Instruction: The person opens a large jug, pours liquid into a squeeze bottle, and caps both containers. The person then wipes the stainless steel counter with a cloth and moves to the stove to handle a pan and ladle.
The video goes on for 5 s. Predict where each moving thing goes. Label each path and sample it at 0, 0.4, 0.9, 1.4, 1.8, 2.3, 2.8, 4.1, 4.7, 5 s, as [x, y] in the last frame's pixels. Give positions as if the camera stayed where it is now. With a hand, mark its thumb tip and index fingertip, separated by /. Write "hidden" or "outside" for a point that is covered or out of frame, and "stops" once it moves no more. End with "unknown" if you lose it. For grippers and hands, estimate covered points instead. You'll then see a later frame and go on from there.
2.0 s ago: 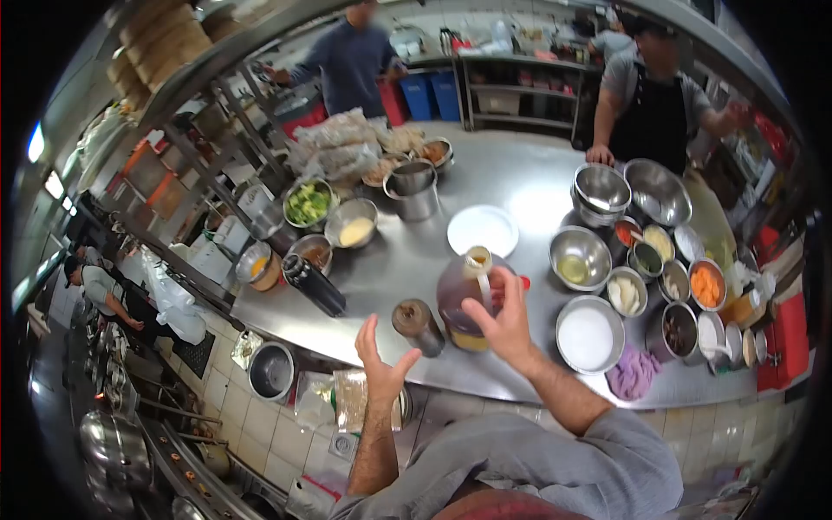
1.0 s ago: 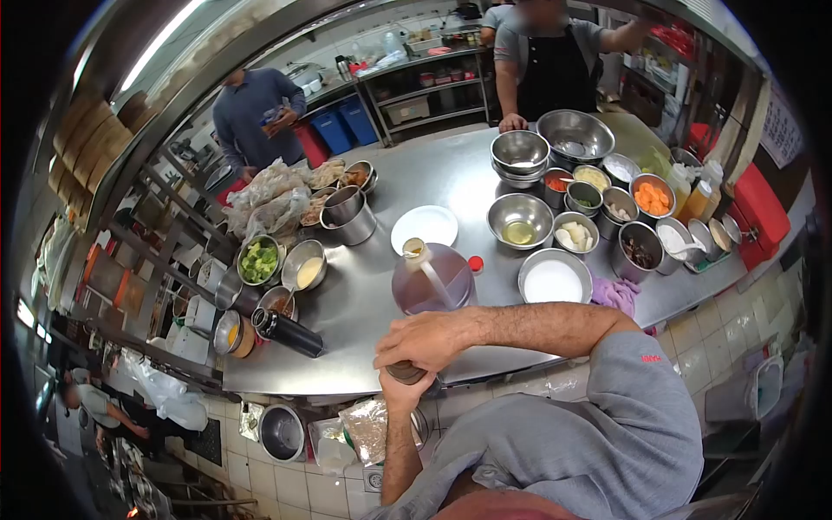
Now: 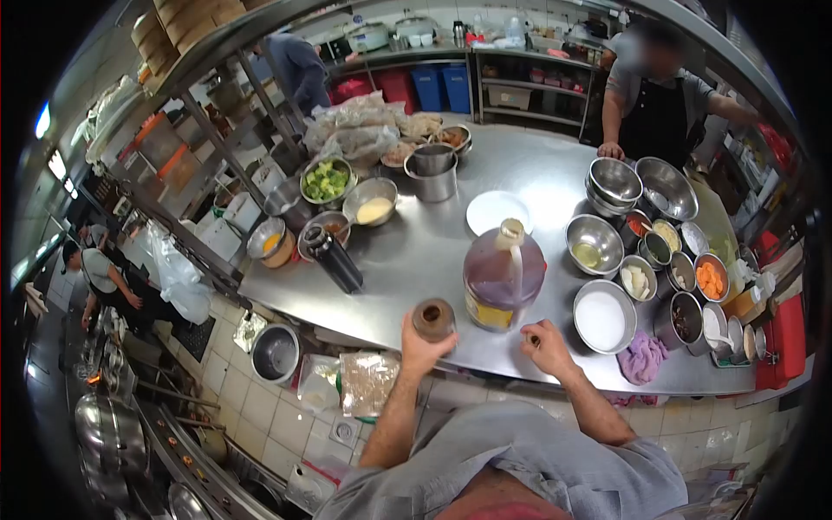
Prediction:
large plastic jug with yellow label: [503, 274] [503, 274] [491, 288] [488, 330] [505, 328] [510, 325] [513, 321] [520, 310] [521, 305] [520, 303]
brown translucent squeeze bottle: [433, 322] [426, 298] stops
left hand: [455, 334]/[432, 309] [448, 305]/[419, 283] [447, 307]/[412, 279] [462, 354]/[451, 325] [465, 353]/[474, 332] [464, 346]/[483, 333] [466, 344]/[489, 332] [478, 338]/[501, 329] [479, 336]/[504, 326] [480, 334]/[504, 322]
right hand: [525, 344]/[523, 333] [538, 301]/[552, 281] [500, 258]/[506, 241] [455, 292]/[453, 270] [448, 299]/[451, 279] [442, 292]/[444, 280] [441, 287]/[448, 278] [440, 287]/[444, 275] stops

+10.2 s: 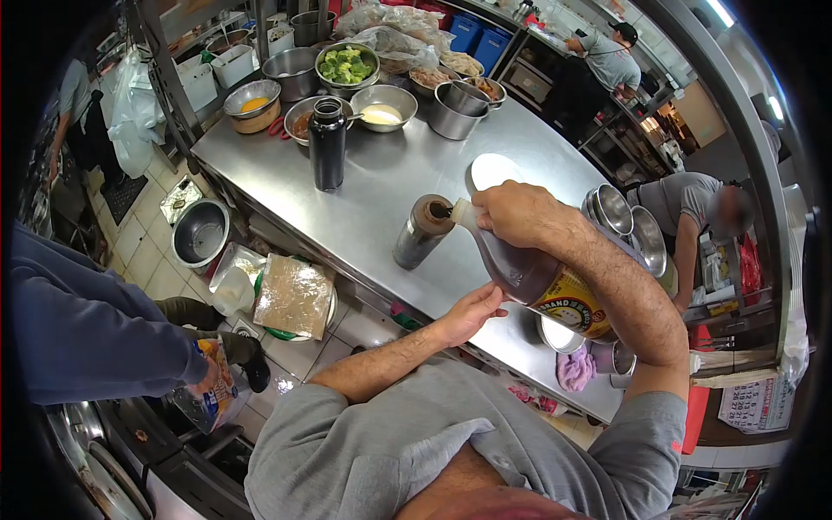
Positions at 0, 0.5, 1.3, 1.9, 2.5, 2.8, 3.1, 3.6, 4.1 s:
large plastic jug with yellow label: [536, 274] [533, 275] [526, 275] [523, 249] [495, 217] [484, 218] stops
brown translucent squeeze bottle: [422, 231] [422, 231] [422, 231] [422, 231] [422, 231] [423, 224] [418, 223] [433, 271] [524, 361]
small brown nozzle cap: hidden hidden hidden hidden [520, 288] [520, 288] [515, 288] [497, 268] hidden
right hand: [483, 222]/[488, 215] [481, 221]/[484, 214] [477, 221]/[481, 215] [541, 196]/[541, 178] [531, 204]/[541, 187] [514, 282]/[518, 264] [505, 298]/[507, 281] [479, 284]/[474, 260] [553, 385]/[569, 367]

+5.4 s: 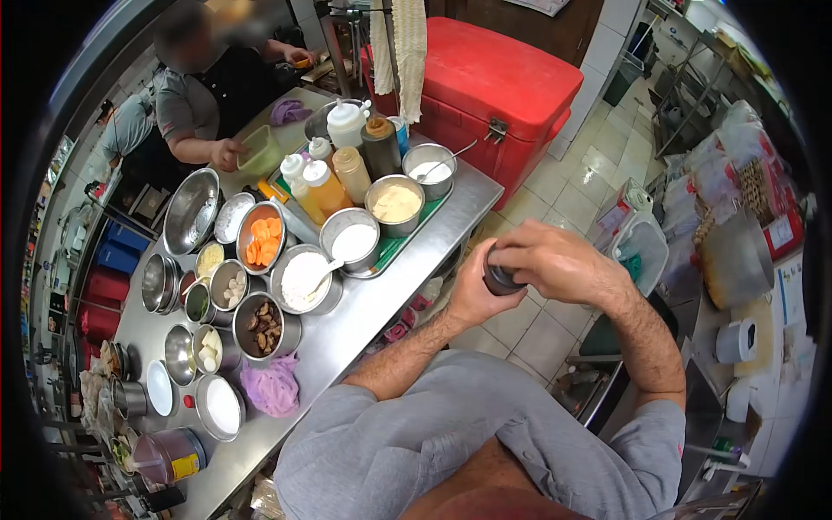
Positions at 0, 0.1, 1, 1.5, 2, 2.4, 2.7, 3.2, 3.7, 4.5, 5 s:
brown translucent squeeze bottle: [502, 274] [510, 249] [501, 149] [341, 70] [298, 112] [305, 129] [307, 139] hidden hidden hidden hidden
small brown nozzle cap: hidden hidden hidden [302, 25] [276, 85] [283, 107] [297, 134] hidden hidden hidden hidden
red screw cap: [189, 400] [189, 400] [189, 400] [189, 400] [189, 400] [189, 400] [189, 400] [189, 400] [189, 400] [146, 441] [119, 469]
left hand: [522, 293]/[502, 241] [524, 270]/[502, 219] [534, 154]/[492, 129] [355, 49]/[321, 42] [314, 96]/[277, 94] [319, 118]/[286, 111] [327, 142]/[294, 129] [288, 229]/[258, 224] [313, 500]/[303, 500] outside outside
right hand: [519, 283]/[497, 258] [535, 251]/[527, 226] [510, 138]/[507, 125] [485, 96]/[474, 72] [516, 134]/[511, 131] [519, 146]/[516, 143] [499, 149]/[494, 143] [417, 221]/[408, 214] [220, 437]/[205, 430] [190, 402]/[191, 402] [121, 468]/[114, 470]

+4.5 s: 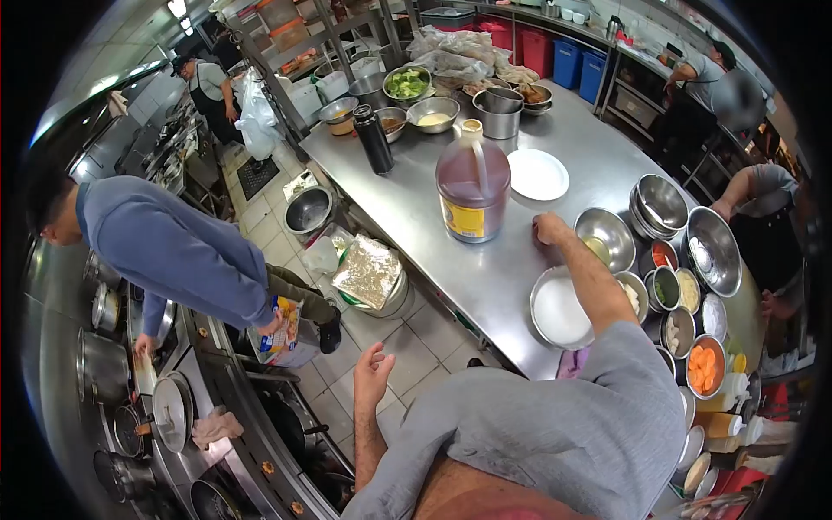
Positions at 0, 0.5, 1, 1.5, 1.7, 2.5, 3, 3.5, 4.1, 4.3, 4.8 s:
large plastic jug with yellow label: [472, 186] [472, 186] [472, 186] [472, 186] [472, 186] [472, 186] [472, 186] [465, 196] [350, 238] [329, 241] [288, 259]
red screw cap: [514, 176] [478, 119] [463, 123] [459, 122] [458, 123] [463, 123] [468, 129] [450, 139] [315, 187] [296, 193] [260, 222]
left hand: [392, 358]/[381, 346] [394, 309]/[388, 293] [380, 318]/[374, 304] [380, 322]/[375, 309] [383, 323]/[377, 309] [399, 315]/[394, 300] [474, 210]/[456, 176] [458, 189]/[452, 189] [323, 211]/[322, 221] [308, 215]/[304, 224] [267, 234]/[272, 244]
right hand: [543, 235]/[537, 231] [482, 125]/[468, 104] [472, 130]/[467, 126] [473, 134]/[456, 124] [470, 136]/[458, 124] [461, 132]/[473, 123] [469, 130]/[481, 119] [461, 141]/[458, 126] [308, 194]/[324, 180] [292, 195]/[314, 190] [333, 205]/[333, 192]

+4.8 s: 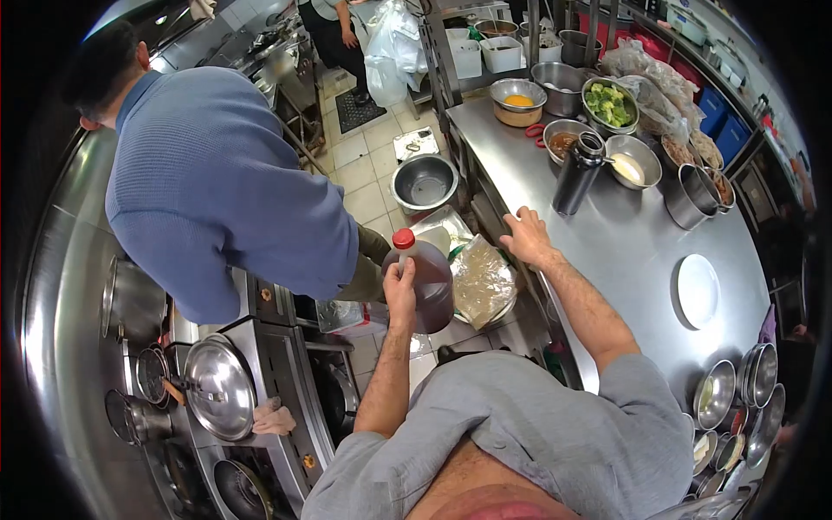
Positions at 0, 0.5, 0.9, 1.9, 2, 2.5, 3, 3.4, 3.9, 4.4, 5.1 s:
large plastic jug with yellow label: [420, 283] [379, 212] [359, 131] [336, 100] [334, 92] [340, 119] [322, 129] [333, 143] [374, 116] [380, 111] [393, 100]
red screw cap: [403, 238] [361, 171] [327, 100] [307, 83] [305, 76] hidden hidden hidden [363, 126] hidden hidden
left hand: [409, 258]/[413, 272] [373, 176]/[376, 185] [339, 96]/[341, 103] [316, 75]/[321, 90] [312, 65]/[318, 82] [316, 92]/[322, 107] [299, 101]/[302, 109] [314, 117]/[318, 126] [369, 125]/[370, 126] [397, 122]/[394, 126] [426, 198]/[413, 190]
right hand: [503, 241]/[507, 220] [483, 211]/[490, 189] [483, 186]/[487, 163] [480, 171]/[480, 145] [480, 171]/[480, 145] [480, 169]/[480, 145] [481, 169]/[480, 143] [482, 164]/[481, 138] [478, 164]/[483, 139] [480, 166]/[487, 143] [471, 163]/[477, 137]

